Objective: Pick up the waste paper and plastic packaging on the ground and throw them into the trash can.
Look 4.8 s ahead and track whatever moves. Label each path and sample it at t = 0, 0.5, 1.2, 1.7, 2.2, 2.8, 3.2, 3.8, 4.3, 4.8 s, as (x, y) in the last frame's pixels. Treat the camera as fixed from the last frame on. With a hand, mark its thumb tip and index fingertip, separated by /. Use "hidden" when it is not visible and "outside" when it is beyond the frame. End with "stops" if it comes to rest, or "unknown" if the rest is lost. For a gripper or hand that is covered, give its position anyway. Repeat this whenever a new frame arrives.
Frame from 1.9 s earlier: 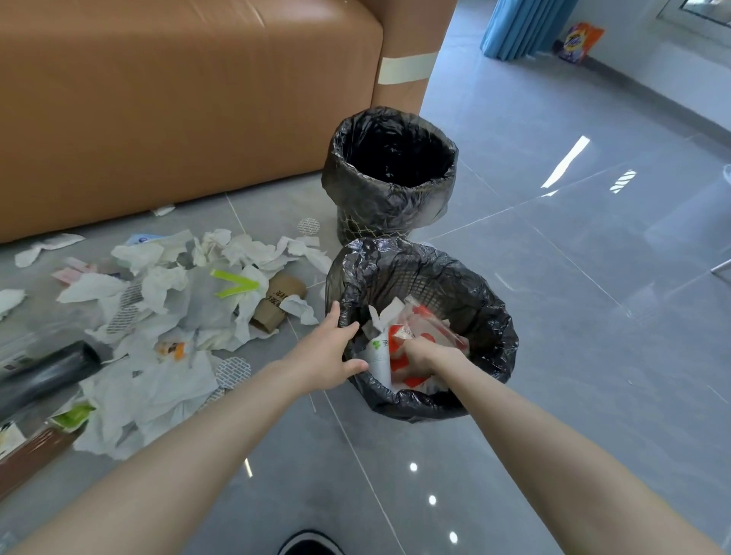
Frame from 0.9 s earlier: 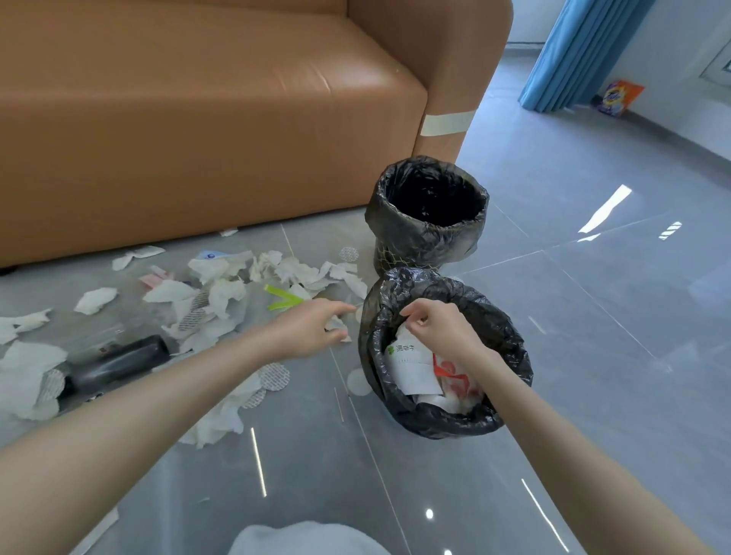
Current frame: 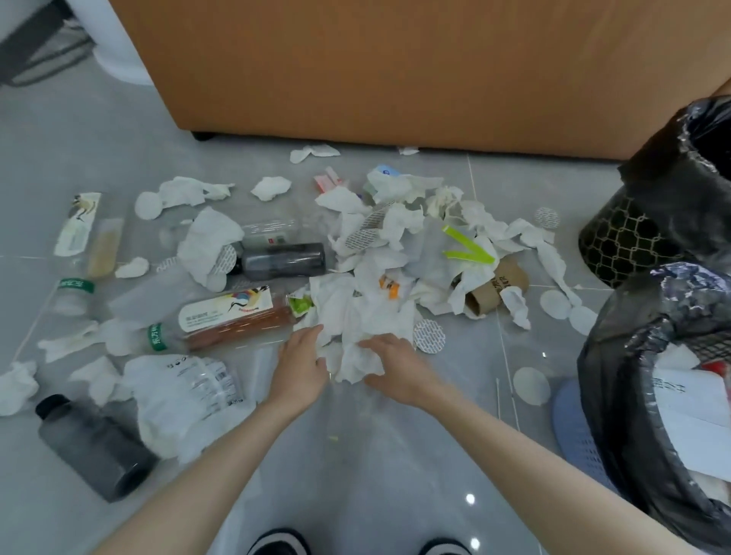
crumpled white tissue: (332, 300) (333, 305) (330, 330) (355, 336) (581, 250) (730, 395) (668, 376) (670, 378) outside outside
white tissue sheet: (377, 320) (372, 349) (381, 380) (414, 344) (691, 272) outside (713, 436) outside stops
left hand: (318, 356)/(319, 323) (337, 355)/(333, 318) (288, 340)/(307, 315) (318, 320)/(338, 305) (540, 234)/(576, 200) (709, 373)/(695, 365) (690, 389)/(689, 332) (682, 359)/(708, 319) (542, 251)/(559, 227) (382, 349)/(386, 327)
right hand: (366, 375)/(360, 340) (380, 376)/(378, 369) (375, 405)/(390, 367) (426, 331)/(426, 327) (683, 264)/(687, 267) outside (692, 403)/(698, 369) outside (613, 280)/(606, 252) (420, 366)/(426, 339)

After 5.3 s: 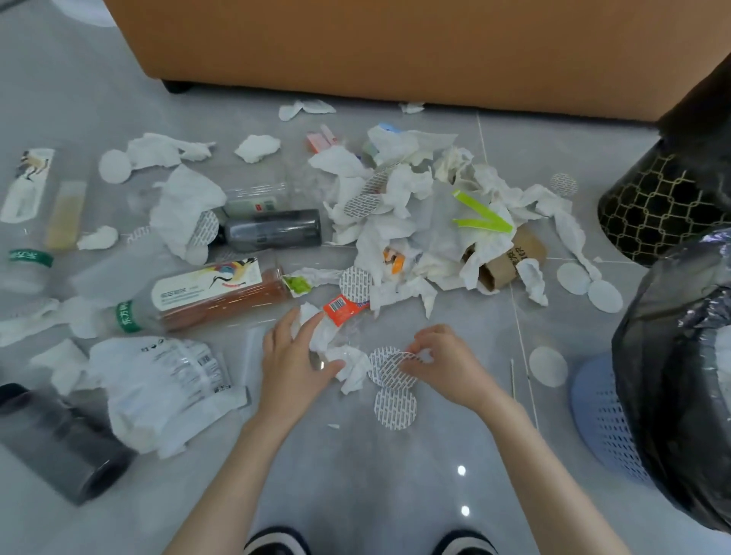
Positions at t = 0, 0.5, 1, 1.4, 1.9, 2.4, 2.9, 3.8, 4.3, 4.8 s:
small crumpled white tissue: (316, 330) (338, 359) (305, 319) (274, 266) (263, 275) (301, 269) (299, 272) outside outside outside
bunch of round printed foil seals: (393, 383) (390, 408) (398, 412) (396, 415) (339, 359) (342, 378) (354, 376) outside outside hidden
clear wrapper with red label: (343, 309) (343, 309) (343, 309) (343, 309) (323, 323) (357, 340) (361, 335) outside outside outside
left hand: (341, 360)/(319, 312) (323, 364)/(329, 336) (290, 330)/(290, 291) (266, 279)/(246, 265) (264, 277)/(242, 270) (300, 273)/(284, 260) (301, 274)/(284, 264) outside outside outside
right hand: (398, 361)/(402, 354) (383, 390)/(388, 362) (394, 405)/(394, 364) (396, 415)/(398, 396) (339, 351)/(333, 337) (348, 365)/(337, 347) (354, 374)/(355, 356) outside outside outside

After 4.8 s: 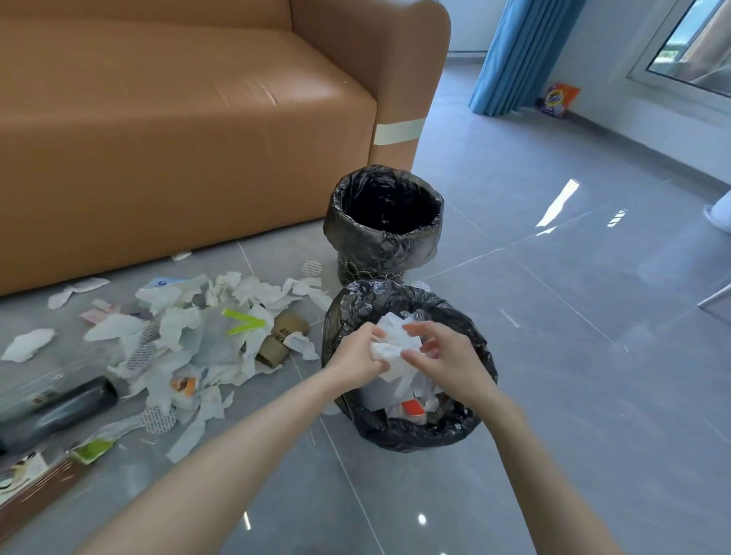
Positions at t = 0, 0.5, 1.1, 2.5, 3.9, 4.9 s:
small crumpled white tissue: (395, 347) (390, 391) (398, 404) stops
clear wrapper with red label: (432, 359) (430, 335) hidden hidden hidden hidden
tissue wad with orange wrapper: (184, 386) (184, 386) (184, 386) (184, 386) (164, 446) (137, 268)
crumpled white paper scrap: hidden hidden hidden hidden (207, 406) (237, 264)
left hand: (389, 361)/(385, 334) (365, 379)/(379, 339) (357, 361)/(388, 348) (152, 421)/(141, 381) (149, 439)/(155, 431) (113, 247)/(126, 252)
right hand: (403, 351)/(400, 332) (401, 384)/(397, 385) (408, 391)/(411, 387) (193, 445)/(193, 433) (226, 405)/(216, 399) (246, 268)/(253, 269)

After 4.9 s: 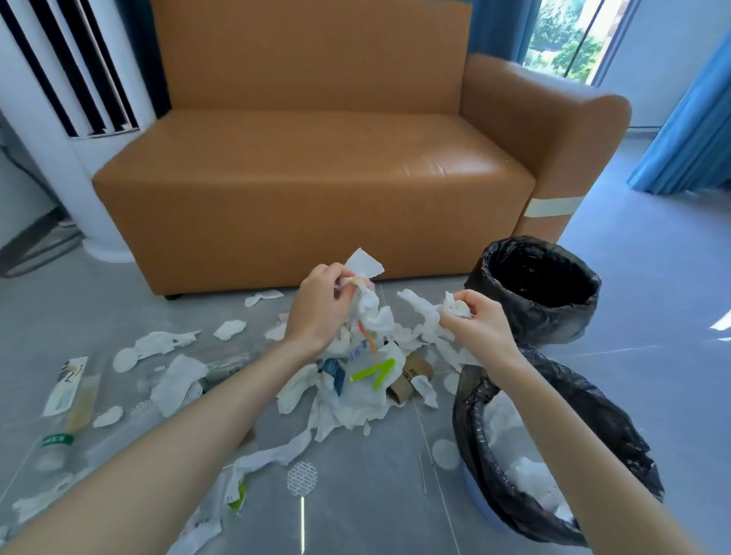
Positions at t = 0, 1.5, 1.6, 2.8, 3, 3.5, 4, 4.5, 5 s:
tissue wad with orange wrapper: (364, 295) (567, 373) (575, 370) (629, 389) (587, 418) (590, 439) hidden hidden hidden
crumpled white paper scrap: (440, 309) (603, 473) (603, 473) (603, 473) hidden hidden hidden hidden hidden
long twisted tissue strip: (272, 455) (272, 455) (272, 455) (272, 455) (272, 455) (272, 455) (272, 455) (277, 451) (242, 466)
round printed foil seal: (302, 478) (302, 478) (302, 478) (302, 478) (302, 478) (302, 478) (302, 478) (300, 480) (300, 497)
left hand: (351, 277)/(356, 282) (562, 361)/(555, 360) (559, 349)/(558, 350) (563, 406)/(541, 377) (534, 398)/(530, 381) (398, 356)/(401, 347) (280, 451)/(280, 426) (260, 498)/(273, 463) (223, 484)/(250, 468)
right hand: (435, 312)/(440, 314) (555, 381)/(559, 369) (568, 371)/(575, 368) (629, 395)/(634, 385) (595, 433)/(604, 403) (460, 385)/(452, 371) (348, 438)/(344, 418) (303, 486)/(293, 465) (307, 505)/(306, 487)

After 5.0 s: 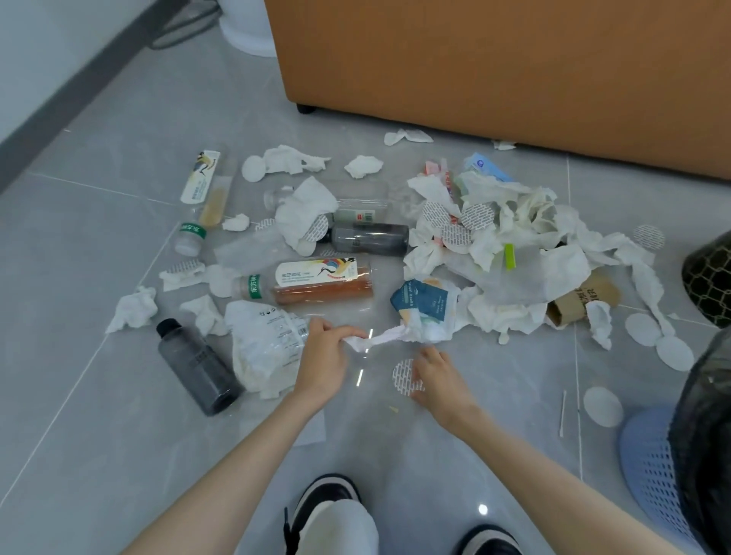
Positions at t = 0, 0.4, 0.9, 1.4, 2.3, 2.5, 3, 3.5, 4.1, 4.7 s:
long twisted tissue strip: (377, 339) (307, 331) (304, 328) (333, 340) (526, 166) outside outside outside hidden hidden
round printed foil seal: (408, 377) (388, 377) (353, 368) (375, 400) (583, 298) outside outside hidden hidden hidden
white printed plastic bag: (268, 343) (268, 343) (274, 354) (348, 362) (528, 233) outside outside outside outside (709, 468)
left hand: (336, 335)/(365, 331) (253, 326)/(275, 318) (292, 355)/(265, 343) (348, 367)/(330, 359) (489, 234)/(465, 211) (702, 195)/(666, 159) outside outside outside outside
right hand: (414, 388)/(416, 369) (394, 377)/(386, 368) (358, 370)/(358, 336) (376, 402)/(387, 408) (560, 301)/(577, 281) outside outside outside outside (709, 476)/(703, 417)

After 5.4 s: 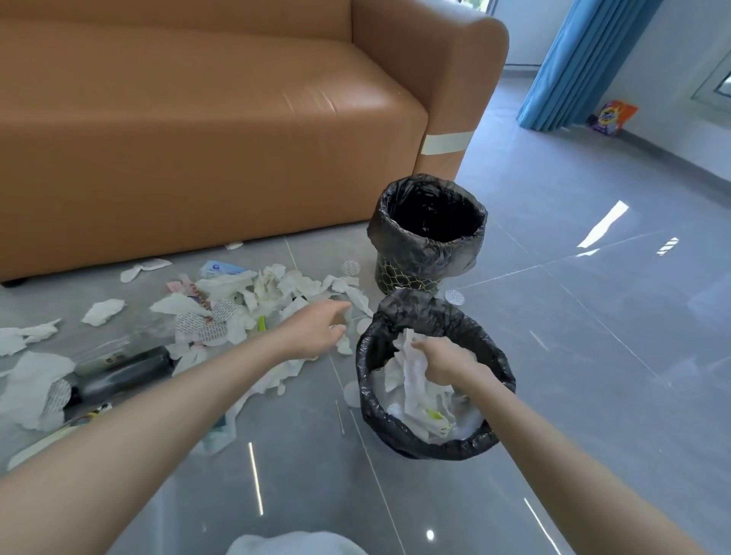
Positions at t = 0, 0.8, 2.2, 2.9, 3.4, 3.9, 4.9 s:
teal and clear plastic packet: (219, 428) (219, 428) (199, 461) (200, 351) (379, 288) (393, 371) (393, 371)
torn white tissue piece: hidden hidden (276, 380) (272, 336) (411, 325) (426, 342) (426, 342)
large ragged white tissue: (274, 378) (274, 378) (252, 427) (267, 426) stops
left hand: (344, 321)/(350, 297) (160, 390)/(168, 366) (187, 475)/(183, 453) (196, 360)/(189, 345) (369, 293)/(371, 272) (382, 336)/(384, 317) (248, 461)/(235, 410)
right hand: (436, 361)/(412, 343) (276, 379)/(265, 365) (247, 426)/(243, 395) (259, 335)/(261, 321) (404, 314)/(415, 296) (451, 326)/(436, 302) (279, 419)/(254, 392)

